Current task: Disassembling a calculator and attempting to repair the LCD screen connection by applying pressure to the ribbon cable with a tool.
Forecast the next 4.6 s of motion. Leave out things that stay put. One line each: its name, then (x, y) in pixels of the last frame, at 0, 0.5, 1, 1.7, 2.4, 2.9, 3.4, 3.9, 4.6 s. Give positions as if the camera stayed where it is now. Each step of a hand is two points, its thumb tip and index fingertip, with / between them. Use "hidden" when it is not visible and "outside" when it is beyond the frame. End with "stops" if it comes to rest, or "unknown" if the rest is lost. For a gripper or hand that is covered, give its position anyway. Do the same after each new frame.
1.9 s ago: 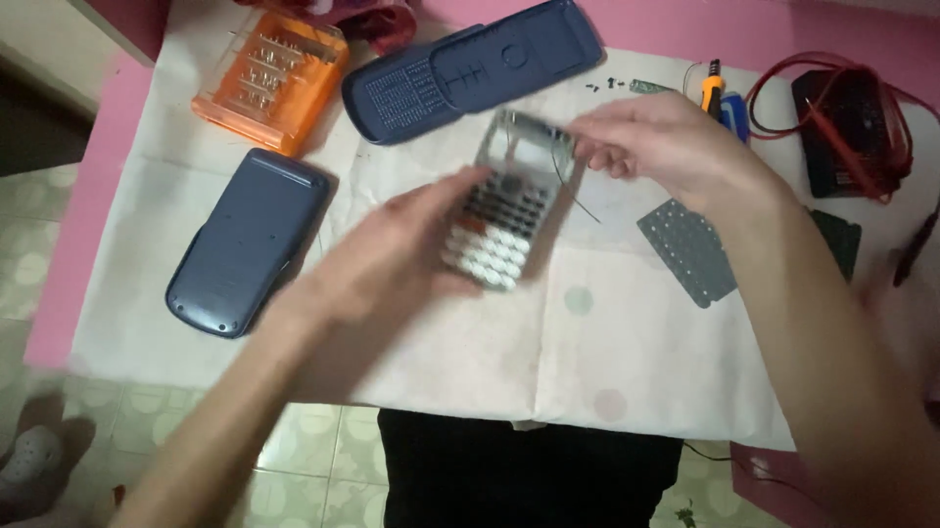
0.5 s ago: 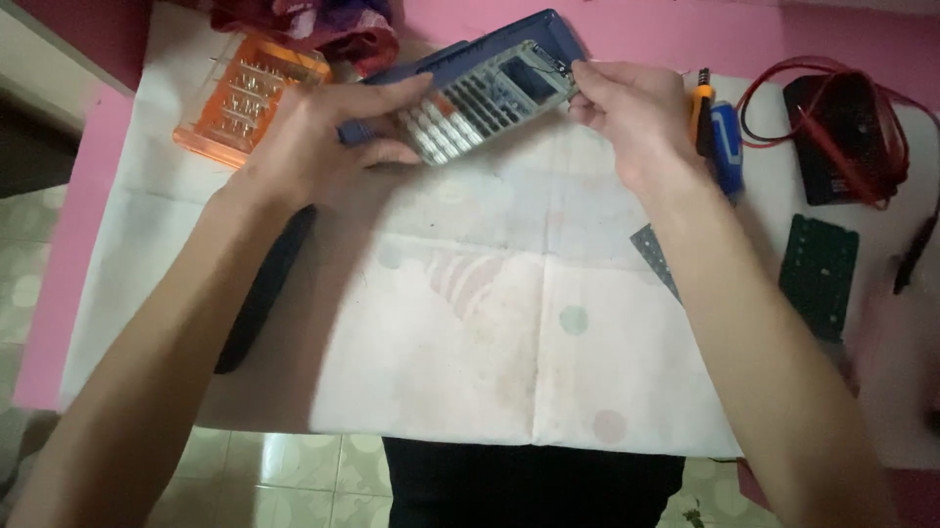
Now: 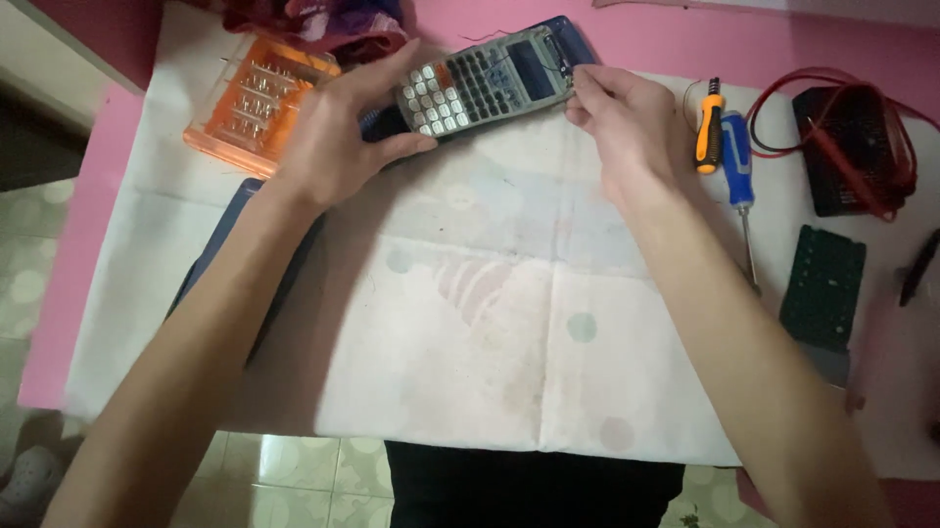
calculator front housing with keys: (485, 85) (501, 73) (506, 75) (514, 75) stops
gray rubber keypad membrane: (684, 271) (684, 271) (684, 271) (684, 271) (731, 279) (672, 344) (593, 288) (604, 280) (800, 254)
green circuit board with LCD: (820, 301) (820, 301) (820, 301) (820, 301) (820, 301) (820, 301) (820, 301) (820, 301) outside
left hand: (434, 146)/(421, 42) (450, 135)/(436, 43) (462, 135)/(444, 42) (545, 196)/(553, 119) (686, 277)/(681, 235) (656, 341)/(657, 268) (580, 278)/(579, 220) (591, 264)/(609, 220) (804, 224)/(858, 162)
right hand: (576, 76)/(579, 68) (595, 70)/(594, 56) (605, 82)/(596, 57) (783, 237)/(765, 229) (728, 285)/(732, 252) (674, 357)/(651, 312) (613, 370)/(610, 319) (725, 363)/(734, 330) (810, 382)/(796, 346)

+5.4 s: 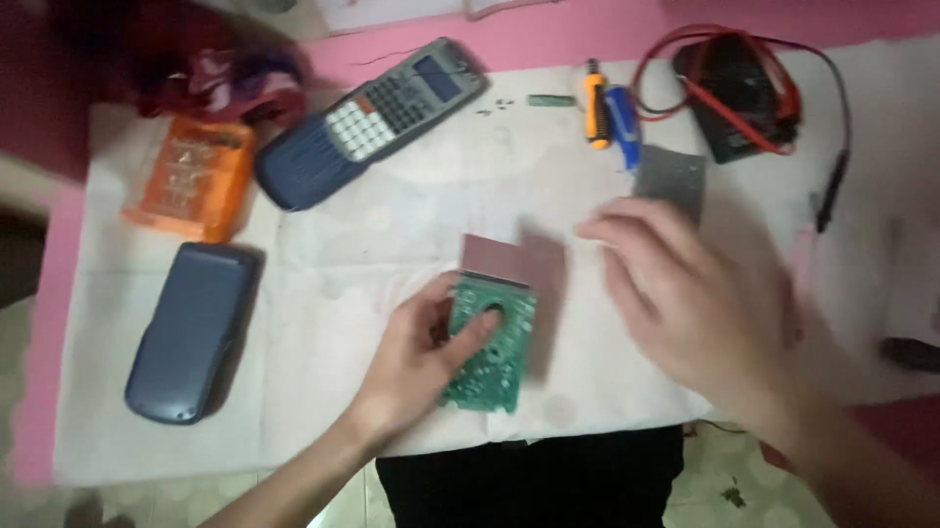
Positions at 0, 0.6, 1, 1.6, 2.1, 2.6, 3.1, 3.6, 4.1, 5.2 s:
green circuit board with LCD: (491, 326) (460, 238) (485, 224) (488, 239) (485, 232) (490, 238) (497, 252) (478, 240) (477, 254) (513, 279)
blue-handled screwdriver: (624, 132) (636, 126) (685, 60) (574, 196) (646, 135) (645, 146) stops
pink pen-shaped craft knife: (803, 267) (803, 267) (803, 267) (803, 267) (803, 267) (803, 267) (804, 234) (628, 171) (581, 206) (547, 180)
left hand: (493, 321)/(498, 289) (472, 238)/(454, 173) (493, 215)/(479, 157) (486, 208)/(491, 173) (498, 233)/(487, 176) (498, 238)/(486, 182) (502, 249)/(488, 194) (467, 214)/(452, 162) (485, 249)/(489, 168) (506, 283)/(493, 222)
right hand: (616, 259)/(593, 232) (640, 160)/(658, 123) (682, 97)/(704, 72) (554, 180)/(554, 144) (634, 145)/(643, 102) (788, 150)/(797, 160) (756, 363)/(806, 244) (661, 108)/(626, 157) (584, 149)/(570, 215) (517, 219)/(565, 202)

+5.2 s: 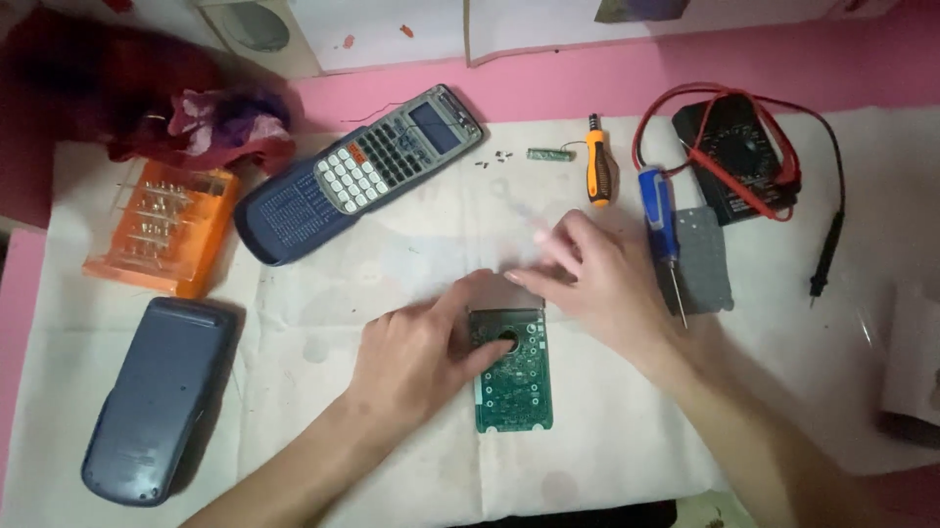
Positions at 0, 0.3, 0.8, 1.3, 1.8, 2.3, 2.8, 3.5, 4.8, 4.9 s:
green circuit board with LCD: (511, 355) (510, 353) (516, 340) stops
pink pen-shaped craft knife: (543, 239) (559, 221) (653, 142) (581, 199) (551, 244) (577, 273) (574, 279) (608, 265) stops
left hand: (501, 348)/(487, 281) (508, 358)/(501, 279) (513, 344)/(505, 258) (508, 340)/(525, 254) (506, 338)/(512, 274) (506, 342)/(525, 254) (508, 347)/(520, 240) (506, 348)/(517, 251) stops
right hand: (512, 278)/(561, 262) (546, 252)/(545, 220) (610, 169)/(578, 161) (551, 219)/(538, 227) (514, 261)/(511, 257) (537, 281)/(529, 281) (536, 286)/(522, 278) (570, 276)/(559, 279) stops

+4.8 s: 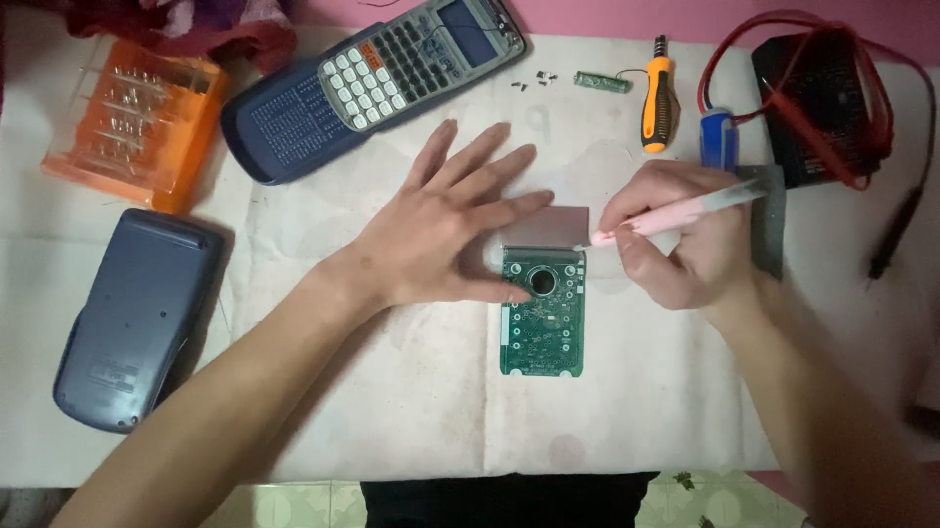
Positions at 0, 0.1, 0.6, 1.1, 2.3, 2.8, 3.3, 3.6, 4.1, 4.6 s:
pink pen-shaped craft knife: (671, 216) (675, 215) (616, 236) (667, 211) (649, 209) (654, 208) (624, 234) (634, 227) (644, 221) (644, 220)
right hand: (614, 227)/(604, 226) (617, 225)/(607, 226) (567, 239)/(553, 234) (614, 217)/(602, 224) (595, 225)/(586, 221) (605, 220)/(595, 219) (572, 239)/(561, 230) (583, 234)/(575, 227) (589, 228)/(579, 224) (593, 227)/(585, 228)

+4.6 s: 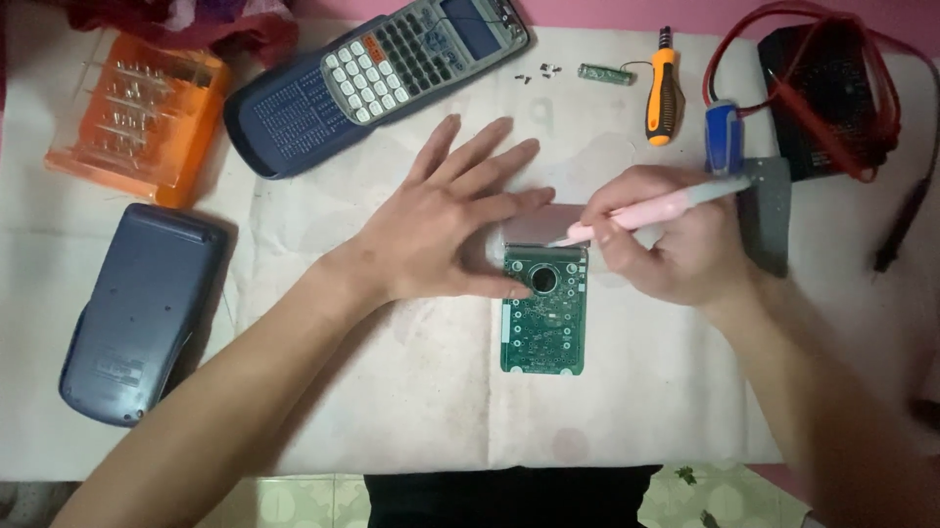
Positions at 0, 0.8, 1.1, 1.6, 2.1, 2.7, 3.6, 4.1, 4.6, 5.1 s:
pink pen-shaped craft knife: (649, 213) (635, 225) (635, 221) (642, 219) (668, 204) (629, 224) (616, 229) (662, 196) (614, 238) (659, 199)
right hand: (597, 219)/(589, 221) (579, 230)/(567, 225) (580, 231)/(570, 227) (592, 222)/(584, 228) (619, 208)/(613, 223) (579, 230)/(572, 229) (566, 229)/(556, 227) (617, 203)/(620, 211) (560, 234)/(559, 227) (614, 206)/(612, 213)

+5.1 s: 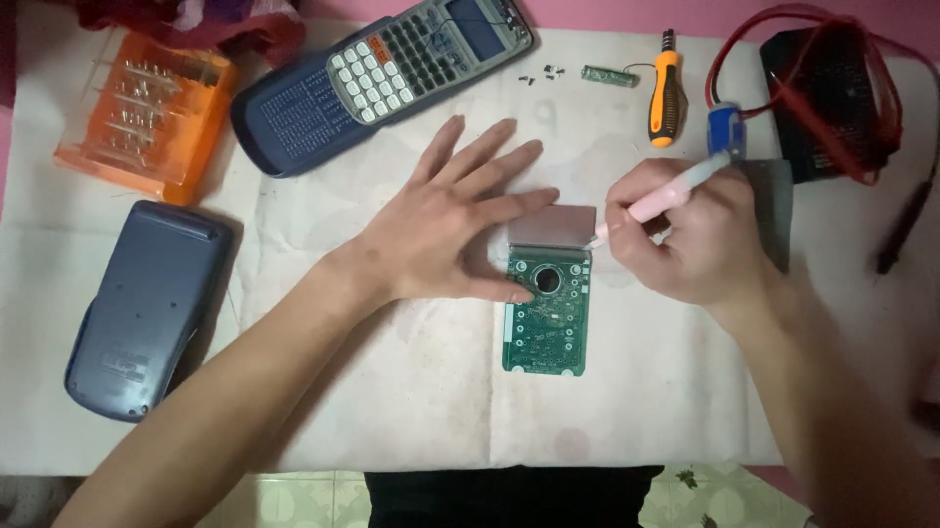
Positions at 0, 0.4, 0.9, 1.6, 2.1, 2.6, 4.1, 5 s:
pink pen-shaped craft knife: (661, 199) (625, 223) (662, 202) (625, 215) (621, 232) (675, 212) (626, 226) (662, 207)
right hand: (617, 206)/(615, 214) (577, 226)/(568, 224) (611, 208)/(610, 216) (576, 219)/(565, 218) (572, 233)/(568, 237) (617, 212)/(617, 222) (575, 227)/(564, 232) (620, 212)/(622, 227)

